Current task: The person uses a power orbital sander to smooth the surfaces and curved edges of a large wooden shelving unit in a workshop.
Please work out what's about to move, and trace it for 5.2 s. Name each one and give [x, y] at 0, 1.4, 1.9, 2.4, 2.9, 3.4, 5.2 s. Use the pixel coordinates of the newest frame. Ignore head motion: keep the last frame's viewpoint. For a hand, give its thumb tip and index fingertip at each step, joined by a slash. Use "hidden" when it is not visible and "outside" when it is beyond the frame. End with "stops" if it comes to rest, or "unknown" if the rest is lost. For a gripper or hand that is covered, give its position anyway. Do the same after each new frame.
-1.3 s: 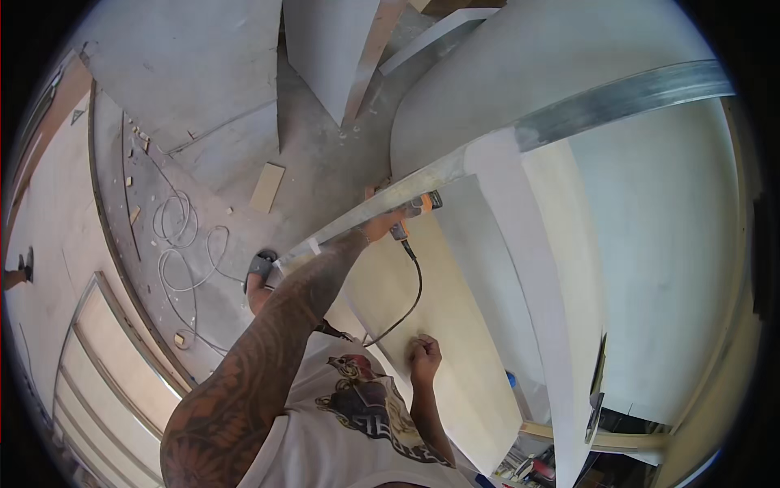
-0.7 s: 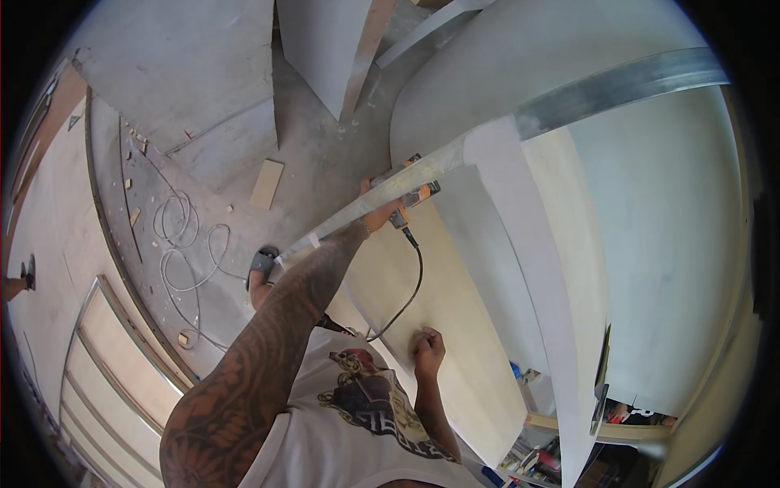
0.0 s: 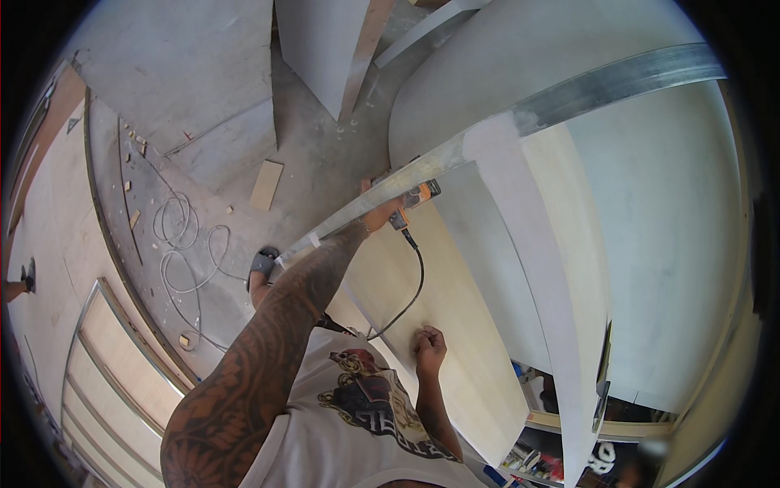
orange and grey orbital sander: [408, 196] [409, 173] [396, 168] [403, 176] [407, 187] [418, 186] [413, 197]
left hand: [400, 200]/[380, 184] [402, 159]/[390, 145] [393, 142]/[397, 141] [396, 183]/[368, 167] [408, 193]/[389, 175] [415, 197]/[402, 180] [414, 212]/[386, 191]
right hand: [421, 336]/[424, 328] [421, 338]/[424, 332] [414, 332]/[417, 326] [417, 334]/[419, 326] [417, 330]/[419, 323] [426, 326]/[428, 319] [395, 240]/[406, 235]

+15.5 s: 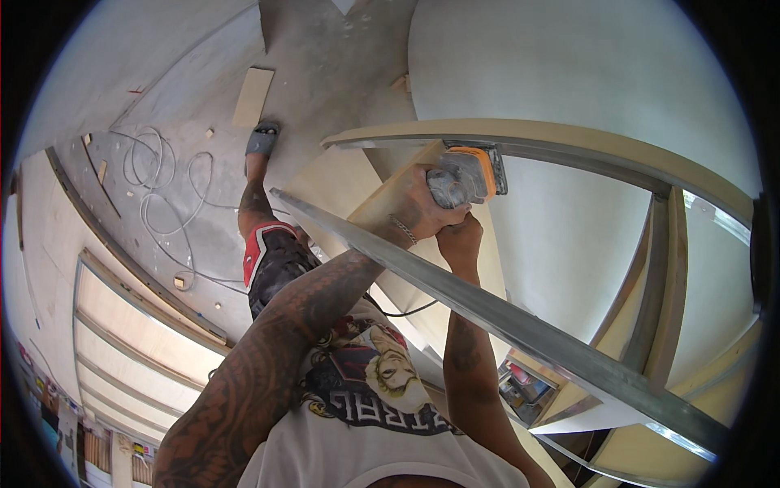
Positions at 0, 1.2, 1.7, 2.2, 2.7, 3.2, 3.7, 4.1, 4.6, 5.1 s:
orange and grey orbital sander: [467, 177] [470, 175] [469, 173] [503, 180] [473, 176] [473, 174] [452, 180] [453, 172] [470, 183] [458, 171]
left hand: [464, 208]/[431, 169] [471, 208]/[437, 168] [472, 208]/[438, 169] [499, 223]/[467, 174] [474, 208]/[438, 170] [473, 208]/[440, 167] [447, 208]/[425, 175] [450, 200]/[425, 168] [457, 204]/[433, 171] [447, 192]/[423, 162]
right hand: [437, 217]/[446, 215] [440, 213]/[452, 210] [443, 212]/[453, 210] [465, 222]/[475, 217] [448, 215]/[458, 212] [448, 215]/[457, 207] [438, 219]/[443, 212] [437, 214]/[444, 208] [444, 219]/[453, 213] [434, 210]/[444, 202]

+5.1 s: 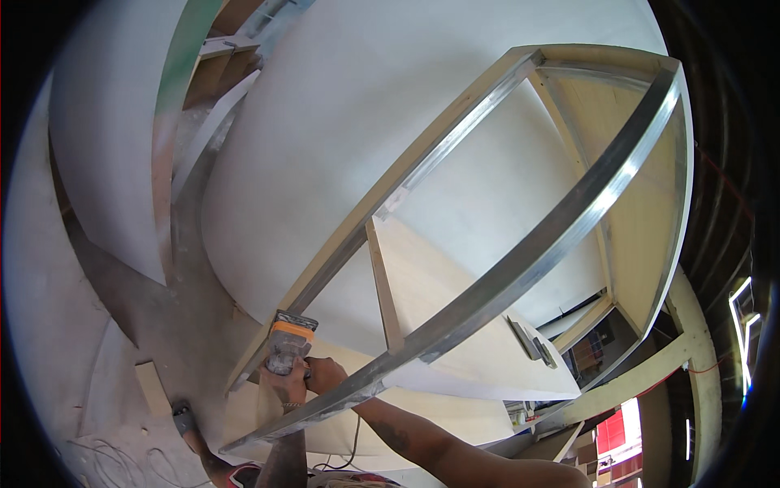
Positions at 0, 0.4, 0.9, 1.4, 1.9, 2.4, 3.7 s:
orange and grey orbital sander: [290, 342] [321, 348] [373, 382] [373, 379] [389, 413] [452, 410] [492, 349]
left hand: [297, 360]/[269, 356] [341, 382]/[310, 369] [378, 400]/[358, 380] [364, 385]/[351, 370] [378, 411]/[374, 408] [451, 408]/[446, 406] [500, 342]/[493, 342]
right hand: [300, 378]/[302, 368] [330, 402]/[333, 381] [363, 419]/[368, 410] [353, 416]/[357, 404] [371, 447]/[378, 433] outside/[446, 476] [502, 418]/[501, 413]

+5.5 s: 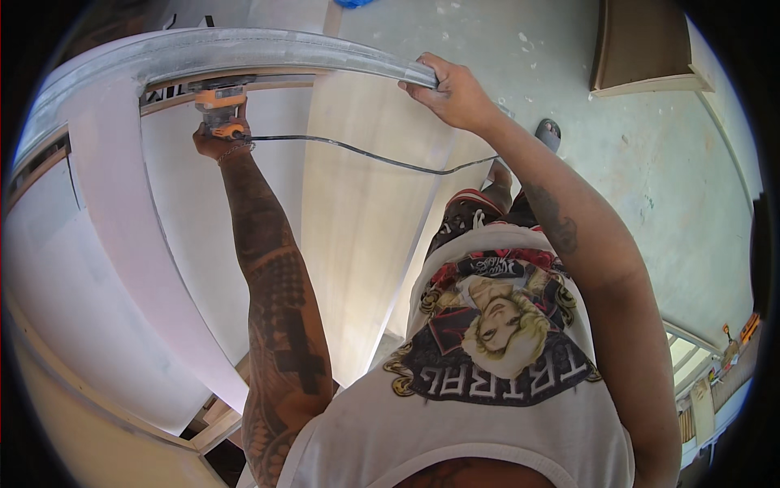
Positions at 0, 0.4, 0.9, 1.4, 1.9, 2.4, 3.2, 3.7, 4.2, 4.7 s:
right hand: [405, 86]/[416, 81] [404, 88]/[414, 80] [408, 85]/[420, 78] [421, 89]/[429, 81] [398, 83]/[409, 76] [411, 86]/[417, 78] [403, 81]/[415, 74] [405, 84]/[411, 76] [410, 85]/[415, 77] [401, 81]/[414, 74]

